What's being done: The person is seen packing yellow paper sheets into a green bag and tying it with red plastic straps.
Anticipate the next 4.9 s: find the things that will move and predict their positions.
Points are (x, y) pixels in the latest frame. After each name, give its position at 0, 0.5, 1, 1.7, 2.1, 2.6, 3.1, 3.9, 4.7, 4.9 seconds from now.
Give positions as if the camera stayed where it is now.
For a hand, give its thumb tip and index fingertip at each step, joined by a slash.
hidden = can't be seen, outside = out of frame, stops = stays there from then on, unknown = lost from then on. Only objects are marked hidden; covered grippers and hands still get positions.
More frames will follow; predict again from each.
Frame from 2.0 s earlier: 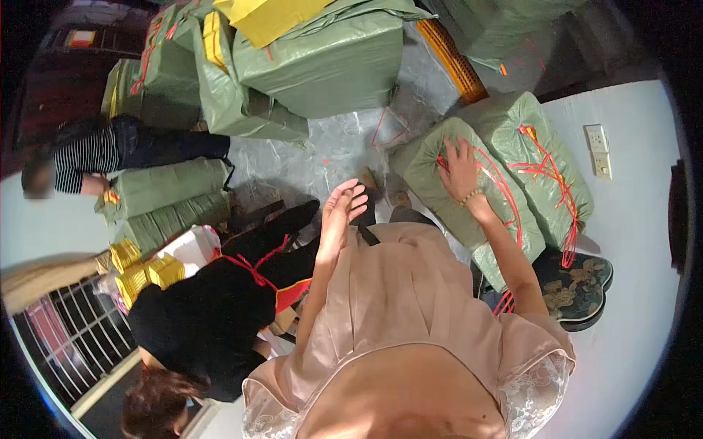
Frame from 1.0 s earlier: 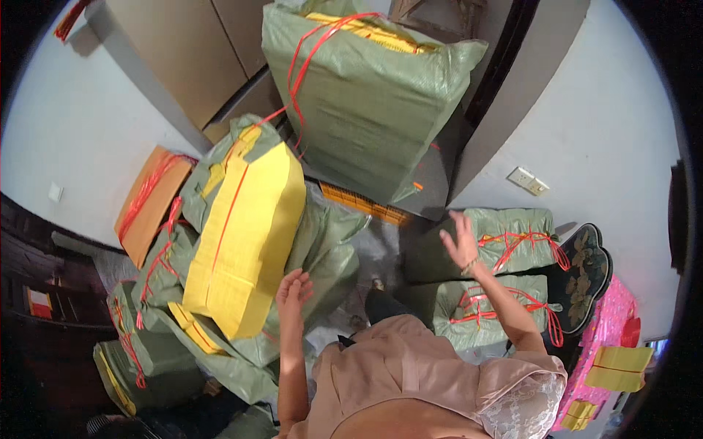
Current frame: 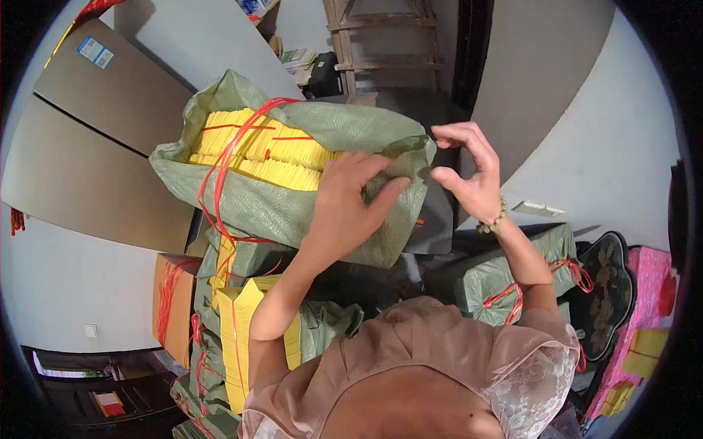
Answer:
green woven sack of yellow paper: (302, 176) (300, 182) (305, 175) (303, 179) (301, 180) (296, 181) (297, 183) (295, 184) (295, 184) (289, 185)
left hand: (402, 188)/(387, 166) (408, 153)/(401, 141) (406, 149)/(406, 141) (411, 193)/(410, 152) (395, 235)/(378, 152) (400, 243)/(381, 159) (394, 241)/(366, 143) (385, 210)/(387, 164) (401, 201)/(409, 178) (404, 201)/(413, 176)
right hand: (431, 165)/(438, 135) (432, 137)/(430, 132) (401, 210)/(397, 118) (393, 182)/(389, 165) (401, 162)/(395, 170) (387, 148)/(376, 163) (374, 151)/(367, 161) (368, 224)/(348, 201) (390, 197)/(387, 168) (401, 196)/(390, 176)

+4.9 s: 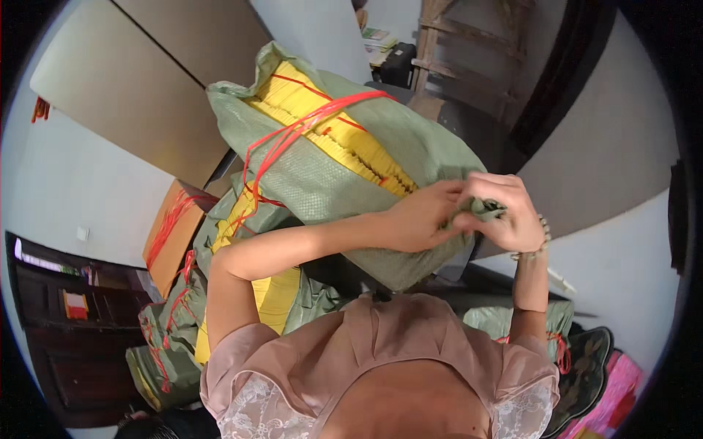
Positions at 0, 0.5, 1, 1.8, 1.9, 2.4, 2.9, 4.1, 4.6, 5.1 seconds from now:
green woven sack of yellow paper: (346, 165) (359, 163) (353, 178) (361, 166) (363, 162) (364, 173) stops
bunch of red plastic straps: (299, 126) (299, 126) (357, 97) (343, 80) (302, 107) (246, 110) (284, 106) (282, 69) (305, 65) (310, 22)
left hand: (458, 230)/(476, 210) (448, 238)/(470, 218) (430, 251)/(462, 237) (455, 242)/(470, 211) (464, 247)/(483, 200) (285, 133)/(280, 126) (200, 203)/(210, 221) outside outside unknown
right hand: (463, 229)/(463, 205) (430, 100)/(404, 83) (406, 111)/(411, 119) (446, 53)/(458, 65) (430, 52)/(445, 64) outside outside (343, 127)/(357, 133) (376, 162)/(396, 158) (363, 80)/(371, 87)

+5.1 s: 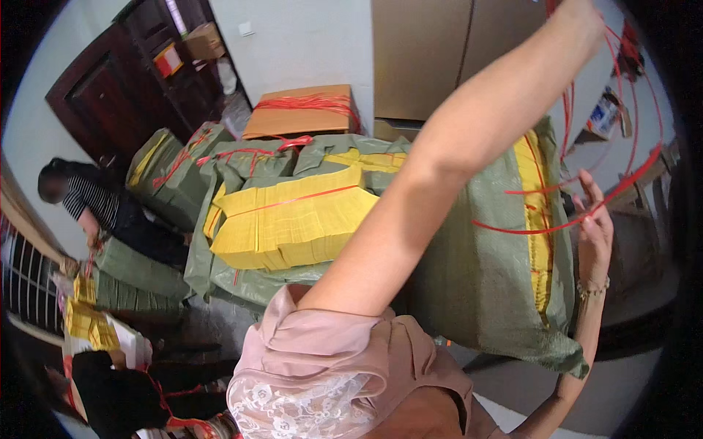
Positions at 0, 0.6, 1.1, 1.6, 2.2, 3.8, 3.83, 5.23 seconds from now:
bunch of red plastic straps: (610, 165) (595, 188) (578, 152) (573, 169) (580, 202) (581, 198) (585, 197) (616, 289)
left hand: outside outside (485, 53)/(513, 88) (590, 195)/(595, 212) (579, 158)/(587, 168) (595, 130)/(598, 143) (597, 131)/(600, 143) (624, 283)/(634, 273)
right hand: (590, 214)/(585, 220) (595, 205)/(588, 202) (607, 216)/(604, 221) (592, 207)/(585, 214) (586, 230)/(576, 238) (603, 230)/(600, 221) (601, 228)/(600, 217) (617, 304)/(603, 317)

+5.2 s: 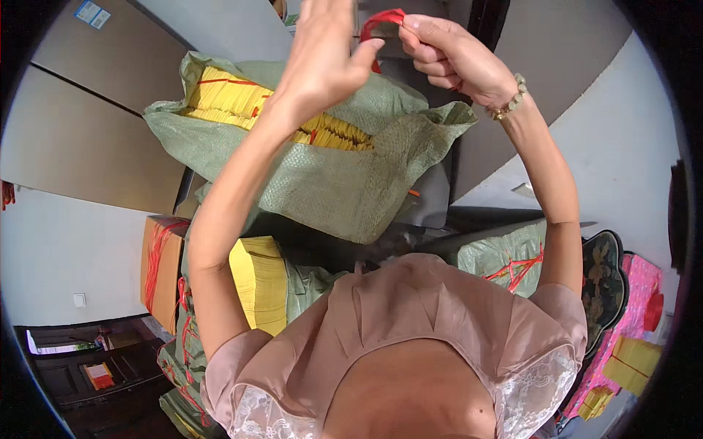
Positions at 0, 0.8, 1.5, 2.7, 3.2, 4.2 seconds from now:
green woven sack of yellow paper: (308, 151) (308, 151) (308, 151) (297, 140) (294, 136) (294, 143)
bunch of red plastic straps: (384, 18) (443, 19) (462, 18) (396, 94) (401, 99) (331, 135)
left hand: (371, 6)/outside (455, 30)/(456, 40) (448, 35)/(446, 60) (398, 145)/(411, 137) (387, 165)/(380, 112) (391, 168)/(406, 155)
right hand: (407, 21)/(417, 47) (452, 2)/(430, 15) (460, 19)/(426, 18) (388, 179)/(397, 132) (400, 151)/(398, 134) (388, 162)/(391, 148)

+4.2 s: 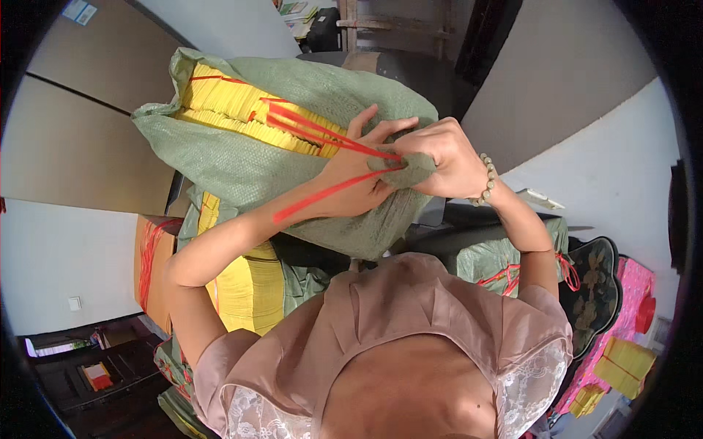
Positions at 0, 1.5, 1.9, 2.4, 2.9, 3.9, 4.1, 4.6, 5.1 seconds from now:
green woven sack of yellow paper: (291, 148) (292, 146) (288, 154) (287, 150) (292, 149) (283, 151) (278, 148) (274, 146) (276, 153)
bunch of red plastic straps: (335, 148) (387, 209) (349, 149) (367, 131) (400, 131) (406, 142) (405, 144) (425, 146) (424, 145)
left hand: (397, 182)/(414, 169) (396, 185)/(415, 146) (410, 179)/(401, 150) (410, 184)/(405, 129) (392, 175)/(408, 130) (392, 168)/(393, 160) (402, 172)/(399, 154) (422, 156)/(416, 148) (419, 159)/(411, 138)
right hand: (397, 179)/(401, 164) (360, 241)/(363, 238) (342, 129)/(335, 125) (342, 102)/(339, 125) (427, 108)/(421, 106) (422, 135)/(399, 133) (426, 131)/(404, 134) (440, 135)/(420, 149) (441, 133)/(426, 152)

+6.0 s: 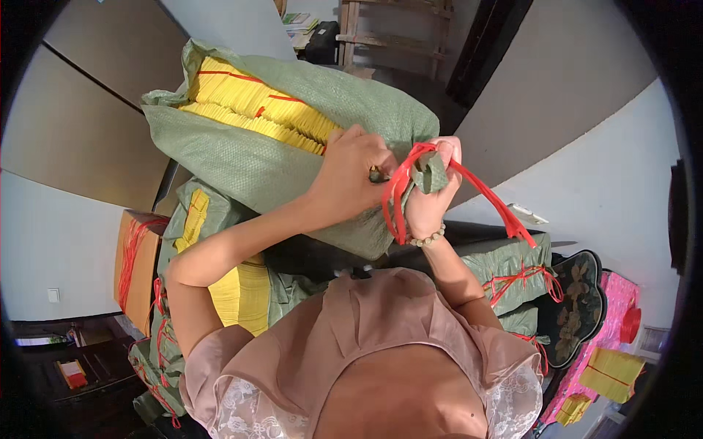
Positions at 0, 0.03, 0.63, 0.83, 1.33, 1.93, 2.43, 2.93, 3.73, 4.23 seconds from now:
green woven sack of yellow paper: (291, 143) (291, 144) (295, 144) (296, 143) (297, 145) (299, 143) (299, 144) (297, 146) (304, 149) (303, 154)
bunch of red plastic straps: (423, 151) (423, 152) (424, 146) (447, 166) (456, 173) (441, 166) (421, 166) (432, 182) (378, 176) (374, 174)
left hand: (394, 183)/(386, 175) (394, 180)/(386, 171) (404, 156)/(410, 169) (436, 216)/(437, 196) (410, 212)/(448, 183) (403, 141)/(400, 131) (410, 175)/(402, 129) (398, 199)/(429, 178) (417, 213)/(441, 199) (405, 228)/(398, 202)
right hand: (445, 144)/(424, 152) (445, 145)/(424, 153) (436, 141)/(420, 153) (437, 144)/(422, 151) (430, 154)/(419, 153) (453, 153)/(428, 158) (438, 152)/(417, 158) (431, 171)/(431, 166) (405, 185)/(395, 168) (405, 180)/(398, 164)

